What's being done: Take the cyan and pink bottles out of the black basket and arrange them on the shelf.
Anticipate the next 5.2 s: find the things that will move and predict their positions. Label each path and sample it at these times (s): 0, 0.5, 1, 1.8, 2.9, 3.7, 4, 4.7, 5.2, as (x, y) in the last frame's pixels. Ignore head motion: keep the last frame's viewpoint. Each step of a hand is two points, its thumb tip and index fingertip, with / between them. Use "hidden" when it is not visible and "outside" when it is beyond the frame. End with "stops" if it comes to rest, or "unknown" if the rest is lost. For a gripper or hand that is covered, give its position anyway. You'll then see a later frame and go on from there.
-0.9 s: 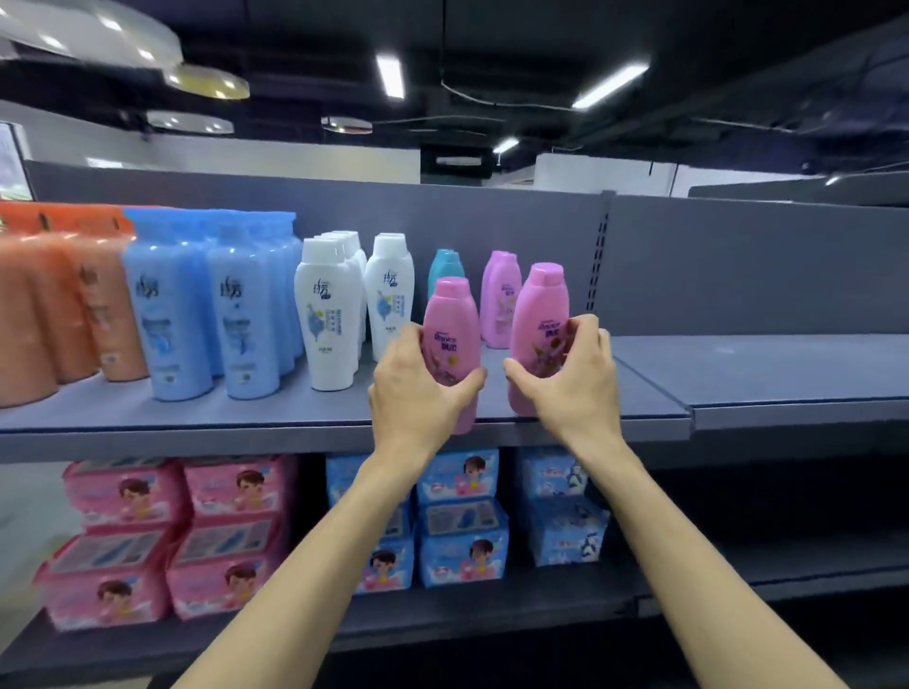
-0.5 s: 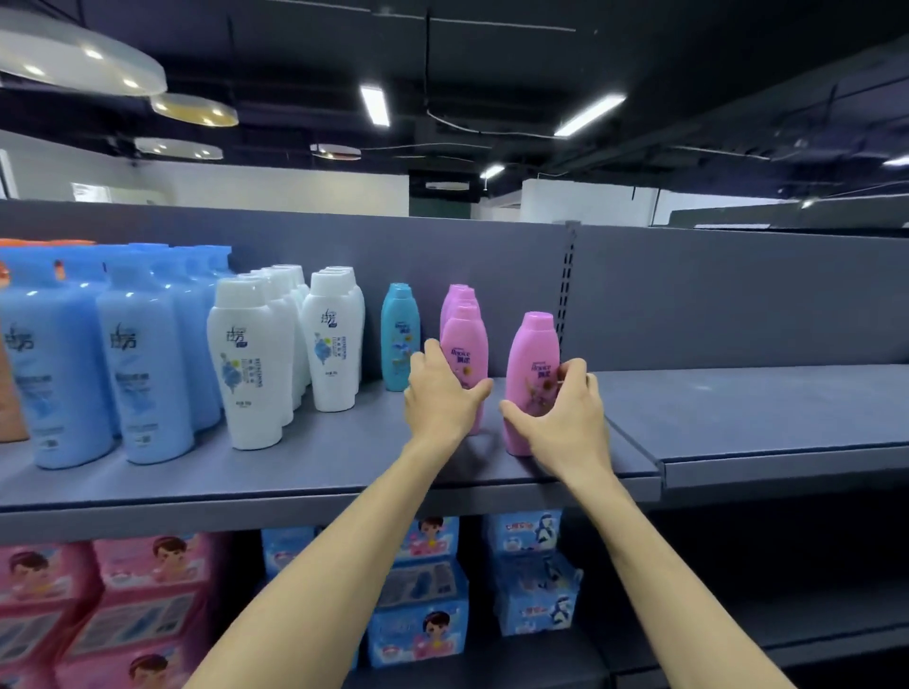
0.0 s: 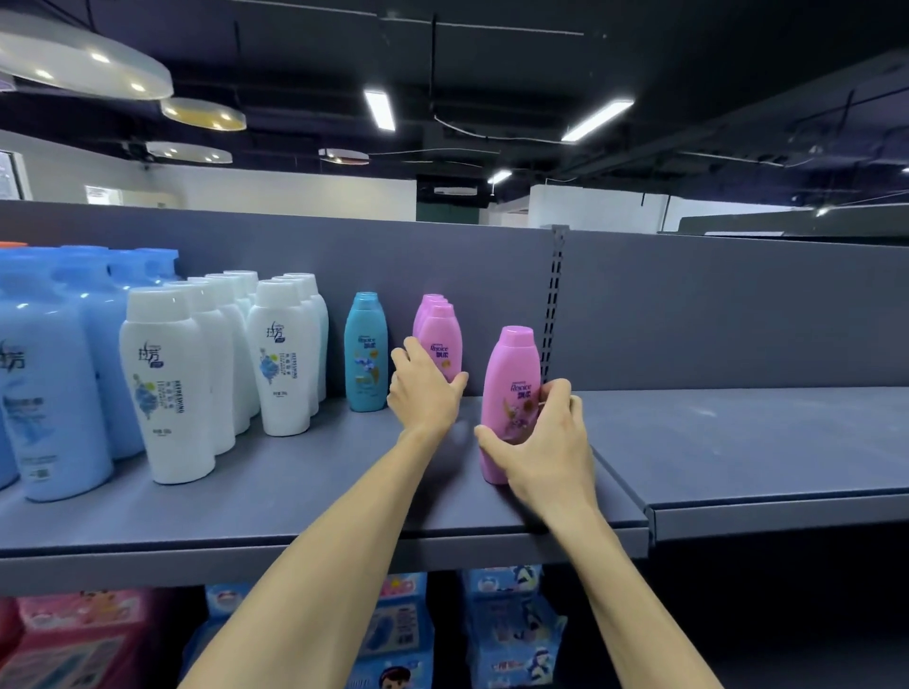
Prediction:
pink shampoo bottle: (511, 403) (507, 401) (438, 370) stops
left hand: (465, 373)/(421, 356) (456, 387)/(415, 361) (351, 411)/(350, 369) (328, 468)/(327, 413) outside outside outside outside outside
right hand: (479, 426)/(534, 408) (473, 425)/(530, 406) (413, 395)/(461, 374) (363, 468)/(416, 410) outside outside outside outside outside

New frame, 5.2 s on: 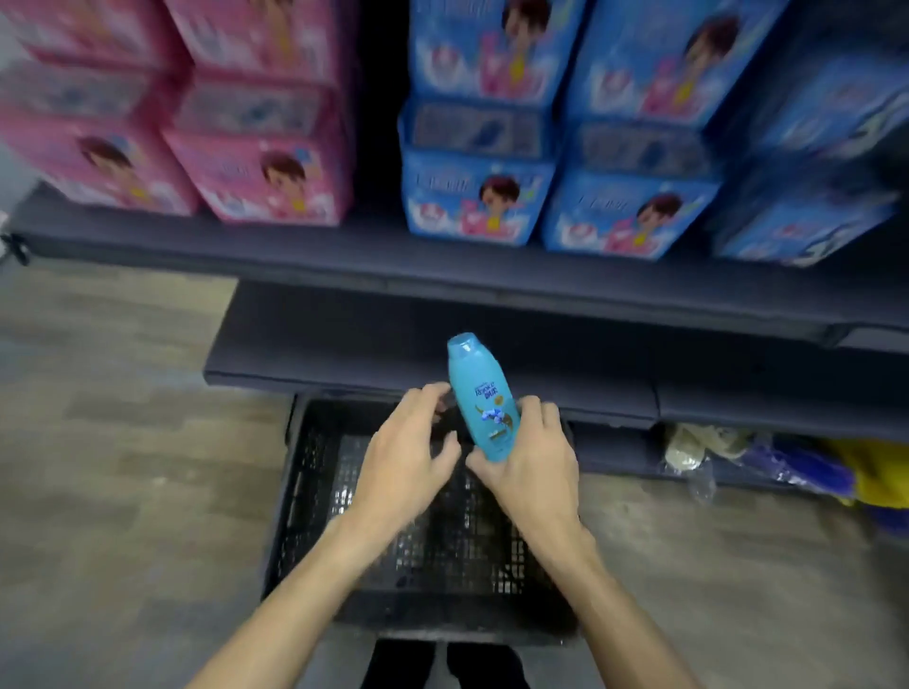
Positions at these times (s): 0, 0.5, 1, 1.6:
cyan shampoo bottle: (483, 396) outside hidden outside
left hand: (455, 435)/(454, 388) (626, 42)/outside unknown
right hand: (475, 452)/(512, 420) (657, 111)/(822, 14) unknown

